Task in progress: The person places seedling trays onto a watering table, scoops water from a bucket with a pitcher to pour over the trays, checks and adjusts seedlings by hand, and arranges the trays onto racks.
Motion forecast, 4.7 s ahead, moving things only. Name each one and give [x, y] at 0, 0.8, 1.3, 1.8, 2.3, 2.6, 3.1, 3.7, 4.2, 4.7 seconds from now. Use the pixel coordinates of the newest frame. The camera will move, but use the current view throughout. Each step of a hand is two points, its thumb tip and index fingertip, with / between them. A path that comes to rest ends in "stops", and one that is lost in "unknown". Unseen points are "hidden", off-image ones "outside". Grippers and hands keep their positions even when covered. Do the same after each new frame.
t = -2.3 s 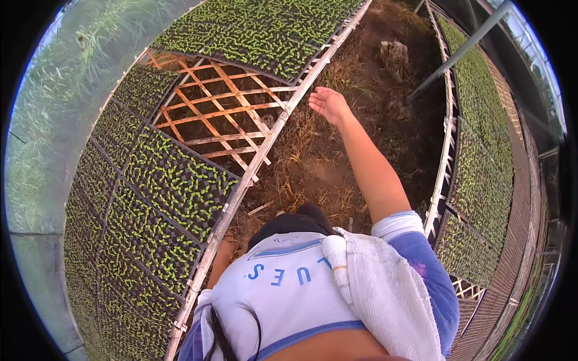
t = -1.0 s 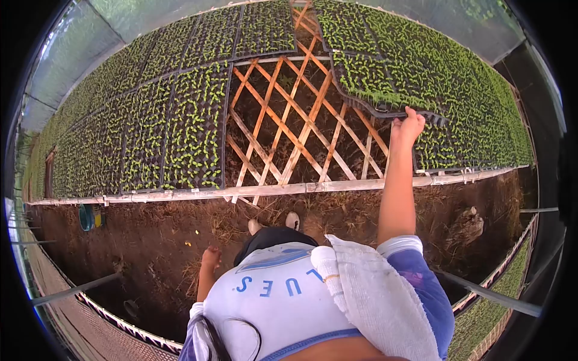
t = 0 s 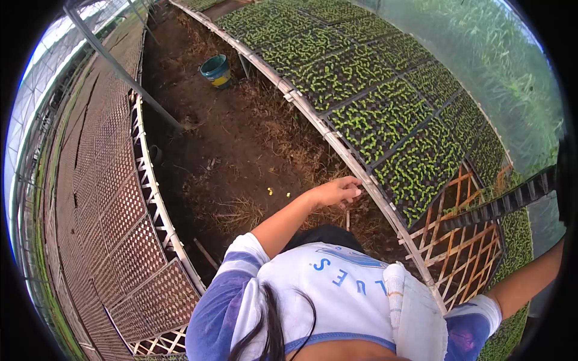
black seedling tray: [501, 202] [229, 53] [191, 41] [178, 31] [171, 20] [178, 9] outside outside [228, 1] [232, 2]
left hand: [354, 182]/[356, 177] [203, 128]/[208, 127] [176, 92]/[175, 92] [152, 64]/[153, 64] [144, 40]/[145, 40] [159, 17]/[159, 17] outside [214, 2]/[216, 2] [216, 3]/[218, 4] [199, 22]/[202, 24]

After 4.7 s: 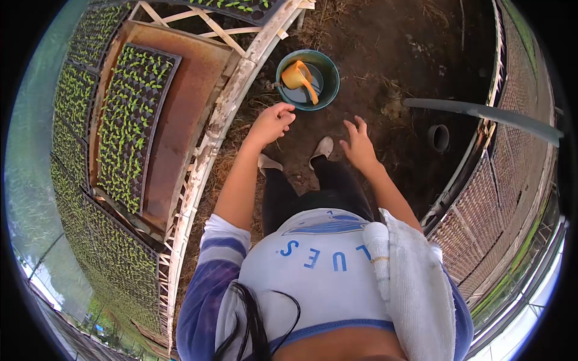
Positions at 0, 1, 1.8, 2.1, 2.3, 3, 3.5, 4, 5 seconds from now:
yellow plastic water dipper: [296, 76] [296, 74] [323, 69] [312, 77] [281, 87] [231, 97] [235, 94] [229, 87] [208, 64]
left hand: [291, 118]/[290, 110] [305, 88]/[294, 80] [310, 97]/[307, 82] [294, 124]/[296, 104] [265, 141]/[273, 125] [222, 142]/[232, 132] [220, 138]/[233, 128] [211, 136]/[224, 127] [198, 122]/[218, 106]
right hand: [343, 144]/[347, 122] [357, 130]/[361, 119] [358, 124]/[356, 113] [358, 120]/[358, 101] [343, 131]/[341, 110] [309, 142]/[303, 124] [306, 144]/[300, 129] [302, 142]/[296, 130] [302, 137]/[295, 126]

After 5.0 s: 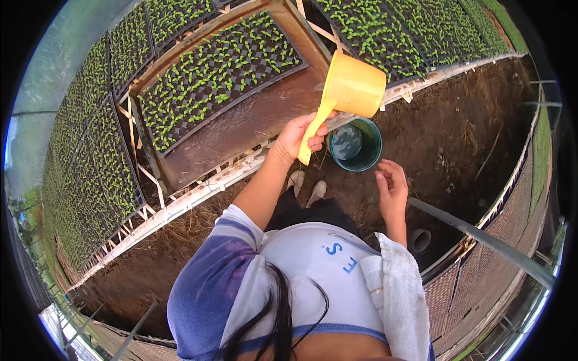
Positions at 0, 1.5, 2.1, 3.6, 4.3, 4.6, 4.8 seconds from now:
left hand: [318, 115]/[337, 117] [255, 26]/[257, 24] [257, 26]/[259, 23] [254, 17]/[252, 15] [262, 27]/[258, 23] [261, 29]/[260, 25] [261, 30]/[262, 26]
right hand: [380, 175]/[380, 166] [277, 34]/[276, 29] [274, 27]/[265, 26] [269, 28]/[264, 29] [281, 27]/[269, 25] stops

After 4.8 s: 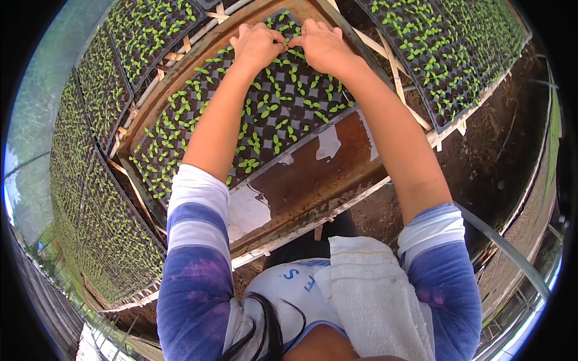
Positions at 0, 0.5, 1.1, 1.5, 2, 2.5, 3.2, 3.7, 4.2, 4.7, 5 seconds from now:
left hand: [281, 48]/[280, 41] [278, 49]/[280, 44] [277, 49]/[279, 44] [234, 62]/[229, 50] [224, 186]/[218, 178] [257, 159]/[254, 149] [252, 151]/[249, 146] [239, 164]/[232, 158] [255, 170]/[252, 163] [263, 161]/[259, 155] [263, 163]/[262, 157]
right hand: [308, 47]/[292, 45] [309, 49]/[292, 47] [312, 51]/[292, 49] [329, 60]/[310, 50] [293, 175]/[280, 169] [285, 155]/[271, 152] [284, 153]/[268, 150] [284, 165]/[270, 162] [288, 165]/[279, 163] [292, 163]/[274, 156] [294, 163]/[276, 157]

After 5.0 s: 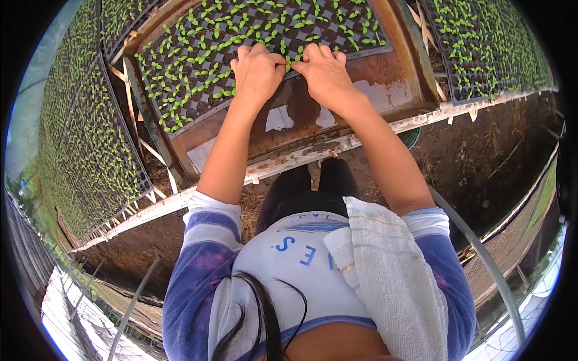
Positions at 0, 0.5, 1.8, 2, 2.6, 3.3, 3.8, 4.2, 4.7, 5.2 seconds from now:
left hand: [280, 68]/[281, 62] [261, 70]/[262, 62] [260, 70]/[258, 64] [258, 69]/[256, 63] [257, 43]/[251, 35] [285, 36]/[279, 32] [289, 44]/[285, 37] [290, 48]/[289, 40] [290, 49]/[291, 41] [289, 52]/[291, 44]
right hand: [314, 74]/[296, 65] [312, 78]/[296, 73] [290, 85]/[278, 79] [294, 85]/[279, 79] [318, 49]/[301, 43] [326, 48]/[310, 45] [321, 49]/[305, 44] [324, 49]/[305, 44] [323, 49]/[306, 45] [323, 56]/[305, 50]

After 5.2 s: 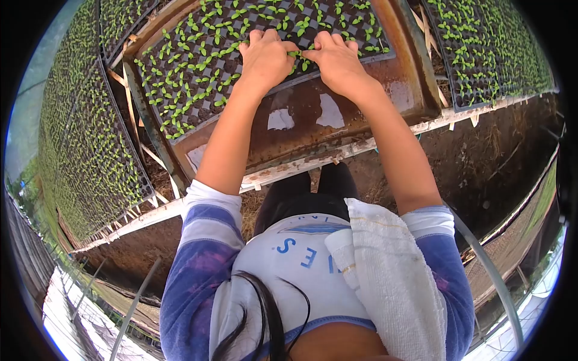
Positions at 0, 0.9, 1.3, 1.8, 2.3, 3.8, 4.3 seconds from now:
black seedling tray: [257, 56] [257, 56] [248, 52] [238, 53] stops
left hand: [290, 59]/[293, 50] [161, 156]/[155, 148] [154, 121]/[154, 111] [181, 94]/[176, 85] [235, 56]/[232, 47] [235, 63]/[231, 59] [239, 67]/[237, 62]
right hand: [325, 63]/[307, 56] [366, 83]/[364, 69] [387, 13]/[381, 5] [361, 6]/outside [262, 56]/[250, 55] [268, 61]/[255, 61] [269, 62]/[252, 60]

